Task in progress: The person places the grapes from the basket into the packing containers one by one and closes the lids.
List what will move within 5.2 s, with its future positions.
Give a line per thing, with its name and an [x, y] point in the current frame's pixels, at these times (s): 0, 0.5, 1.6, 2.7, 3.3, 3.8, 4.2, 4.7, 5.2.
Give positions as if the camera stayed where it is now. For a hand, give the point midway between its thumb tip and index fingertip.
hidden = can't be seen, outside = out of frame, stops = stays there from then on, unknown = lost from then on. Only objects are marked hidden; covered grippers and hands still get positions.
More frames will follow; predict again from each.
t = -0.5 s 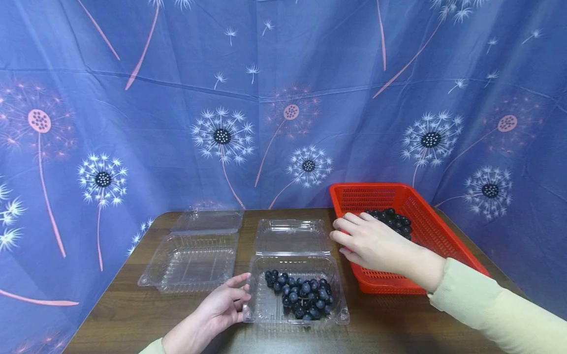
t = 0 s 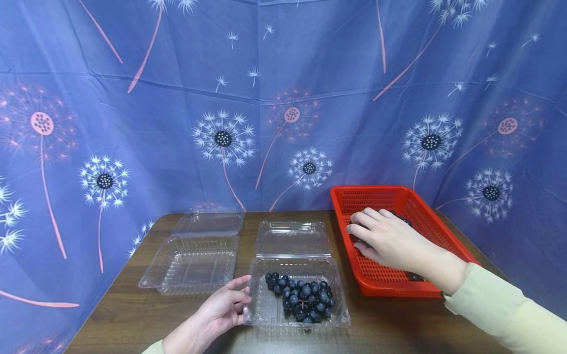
right hand: [360, 240] [371, 236] [397, 232] [414, 249] [413, 259] [416, 267] [416, 273] stops

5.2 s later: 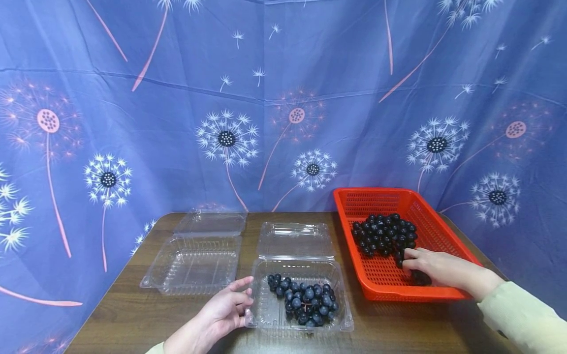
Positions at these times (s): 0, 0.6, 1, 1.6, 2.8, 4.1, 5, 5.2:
small bunch of dark grapes: [417, 272] [417, 271] [417, 271] [417, 268] [410, 263] [404, 254] [395, 246] [393, 243]
right hand: [420, 282] [428, 280] [430, 278] [431, 273] [424, 265] [413, 250] [407, 240] [405, 237]

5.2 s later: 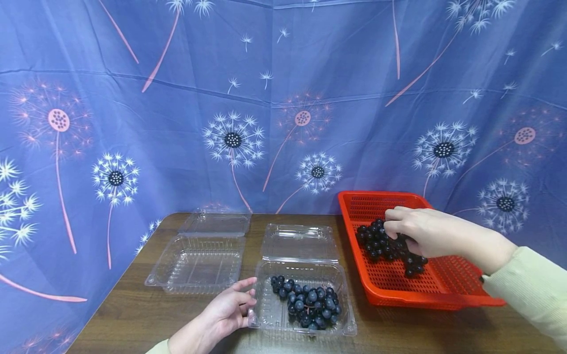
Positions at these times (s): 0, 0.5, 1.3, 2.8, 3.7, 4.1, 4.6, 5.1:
small bunch of dark grapes: [399, 247] [393, 240] [378, 236] [340, 244] [321, 253] [313, 258] [304, 263] [294, 269]
right hand: [411, 241] [404, 234] [391, 229] [352, 240] [332, 249] [322, 254] [312, 260] [302, 265]

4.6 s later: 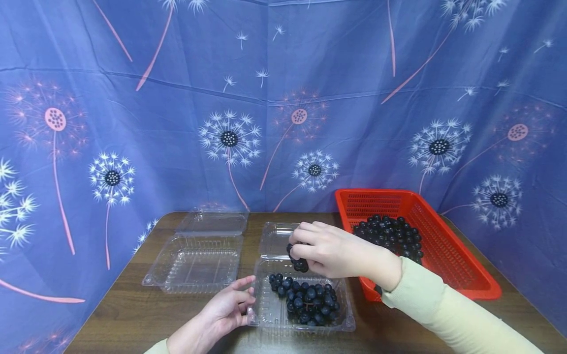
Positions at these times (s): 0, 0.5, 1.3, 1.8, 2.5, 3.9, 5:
small bunch of dark grapes: [300, 261] [291, 266] [275, 281] [269, 290] [270, 301] [275, 303] [277, 304]
right hand: [309, 257] [299, 262] [280, 279] [273, 291] [273, 301] [293, 320] [298, 320]

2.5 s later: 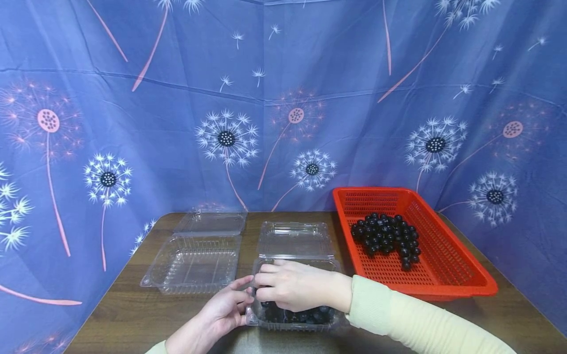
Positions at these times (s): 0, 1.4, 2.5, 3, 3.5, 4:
right hand: [272, 301] [292, 320] [297, 319] [288, 324] [284, 323] [289, 321]

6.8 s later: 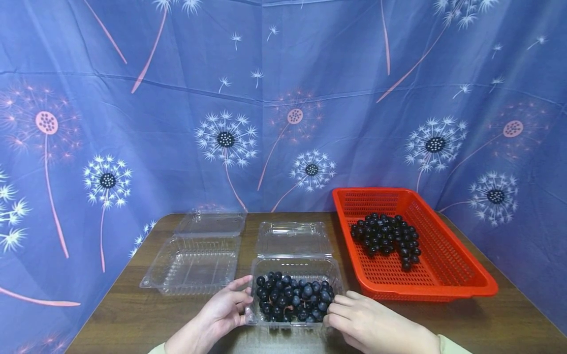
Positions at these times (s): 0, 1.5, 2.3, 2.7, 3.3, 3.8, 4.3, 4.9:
left hand: [257, 292] [250, 295] [248, 297] [249, 290] [251, 264] [256, 246] [260, 227] [267, 216]
right hand: [340, 337] [343, 335] [345, 333] [346, 335] [345, 334] [345, 334] [345, 336] [347, 326]

